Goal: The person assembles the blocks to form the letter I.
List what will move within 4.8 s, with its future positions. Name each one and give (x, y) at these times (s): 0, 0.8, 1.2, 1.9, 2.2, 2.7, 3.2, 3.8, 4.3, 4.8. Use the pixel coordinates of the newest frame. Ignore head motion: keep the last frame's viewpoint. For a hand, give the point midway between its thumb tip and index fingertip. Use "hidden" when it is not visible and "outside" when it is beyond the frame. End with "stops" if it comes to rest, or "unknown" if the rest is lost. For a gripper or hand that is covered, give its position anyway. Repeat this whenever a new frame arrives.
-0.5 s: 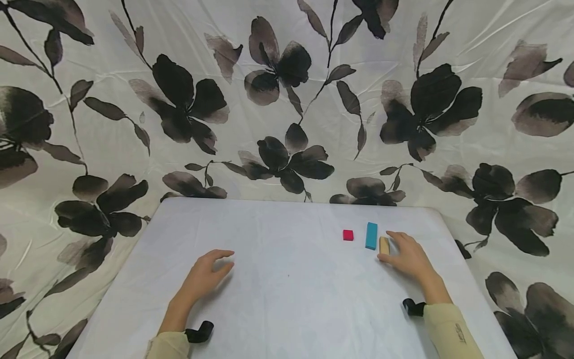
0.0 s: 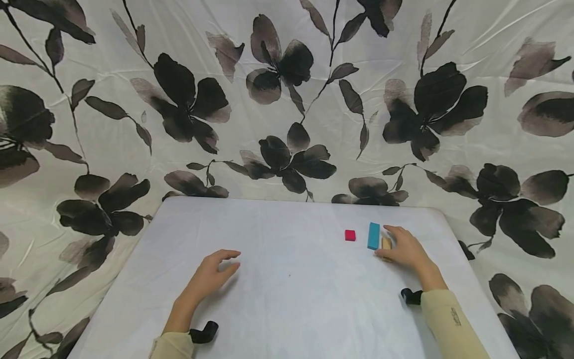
blue rectangular block: (374, 235) (374, 235) (374, 235) (374, 235) (372, 233) (372, 233) (370, 233) (362, 235) (349, 241) (340, 249)
left hand: (233, 257) (240, 260) (245, 259) (249, 261) (250, 262) (258, 259) (263, 258) (272, 258) (274, 259) (278, 262)
right hand: (370, 237) (367, 235) (366, 235) (363, 233) (362, 233) (363, 232) (360, 233) (352, 235) (339, 240) (330, 249)

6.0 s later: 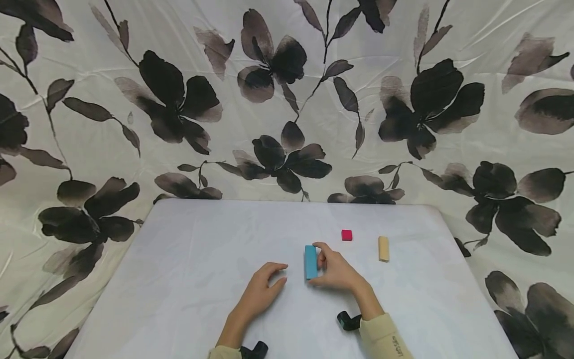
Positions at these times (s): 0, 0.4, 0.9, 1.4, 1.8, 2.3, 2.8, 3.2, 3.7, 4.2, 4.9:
blue rectangular block: (310, 262) (304, 263) (301, 263) stops
left hand: (279, 270) (278, 272) (278, 270) (276, 270) (278, 271) (278, 269) (277, 266) (278, 261) (282, 258) (286, 258) (288, 258)
right hand: (301, 261) (295, 262) (292, 262) stops

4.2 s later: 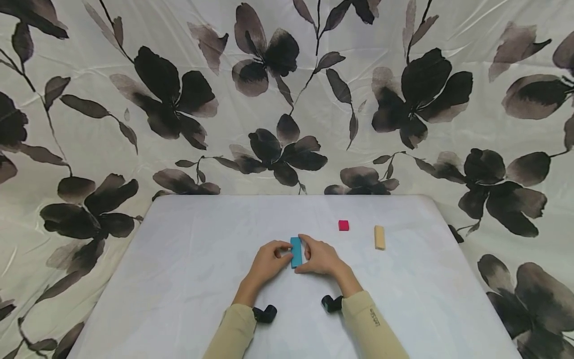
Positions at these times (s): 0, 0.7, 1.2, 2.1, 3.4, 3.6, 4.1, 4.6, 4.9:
right hand: (288, 252) (288, 251) (288, 251) (289, 250) (353, 227) (360, 230) (370, 236) stops

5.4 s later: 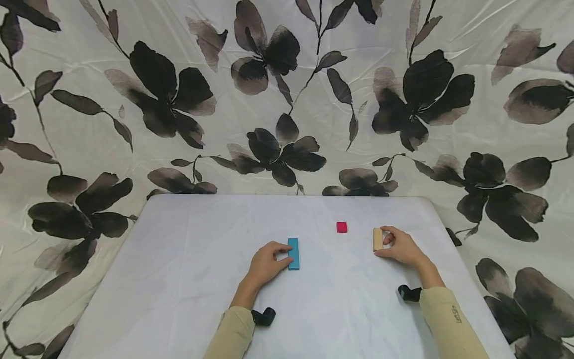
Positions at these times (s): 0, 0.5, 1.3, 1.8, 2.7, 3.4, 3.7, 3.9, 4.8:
plain wooden block: (378, 239) (371, 241) (359, 246) (353, 249) (329, 261) (316, 268) (312, 271) (310, 274) (301, 280)
right hand: (367, 239) (361, 241) (350, 246) (344, 249) (320, 262) (306, 269) (302, 272) (300, 274) (291, 278)

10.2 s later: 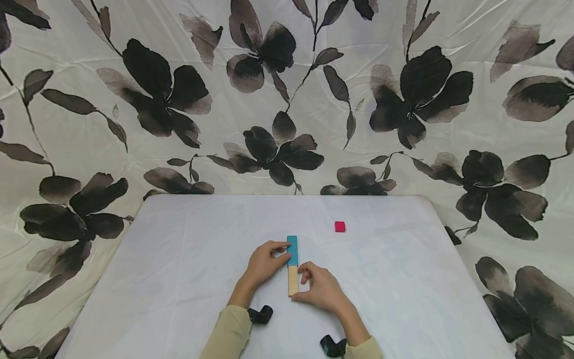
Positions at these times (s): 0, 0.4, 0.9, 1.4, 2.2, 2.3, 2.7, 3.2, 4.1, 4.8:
left hand: (282, 249) (282, 255) (283, 261) stops
right hand: (285, 282) (286, 282) (287, 283) (287, 282) (305, 257) (308, 252) (321, 236) (330, 225) stops

